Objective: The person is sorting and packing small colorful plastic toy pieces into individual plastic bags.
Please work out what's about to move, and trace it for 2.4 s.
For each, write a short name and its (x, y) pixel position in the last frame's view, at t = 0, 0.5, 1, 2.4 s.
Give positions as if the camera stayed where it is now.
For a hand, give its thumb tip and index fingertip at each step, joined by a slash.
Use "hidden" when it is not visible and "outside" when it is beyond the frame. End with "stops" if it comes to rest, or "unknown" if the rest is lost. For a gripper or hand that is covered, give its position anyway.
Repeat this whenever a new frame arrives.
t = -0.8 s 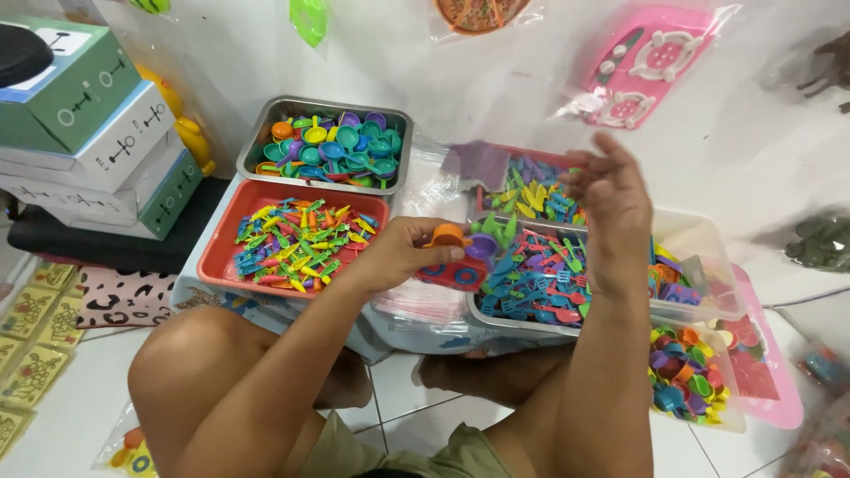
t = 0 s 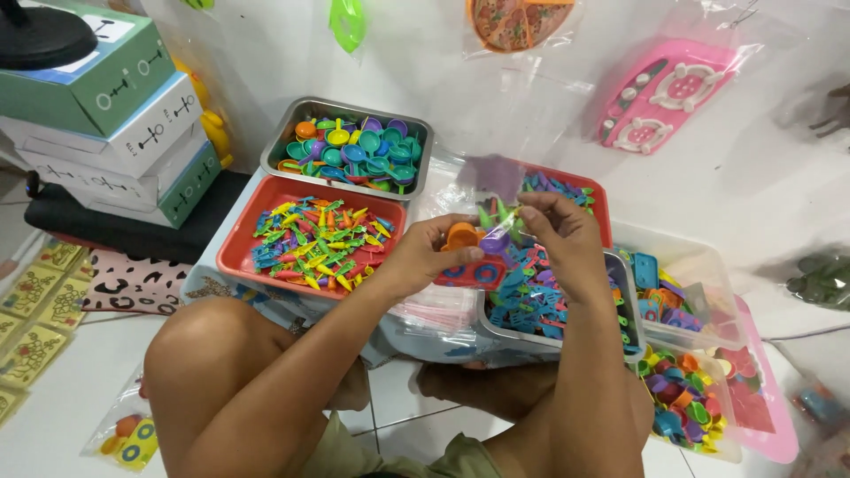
clear plastic bag of colorful toy kitchen pieces: (481, 236) (469, 233) (461, 237) (455, 242)
left hand: (480, 258)/(481, 225) (459, 215)/(467, 202) (451, 201)/(457, 197) (429, 206)/(410, 171)
right hand: (517, 214)/(516, 207) (512, 216)/(508, 209) (509, 214)/(503, 207) (497, 219)/(504, 203)

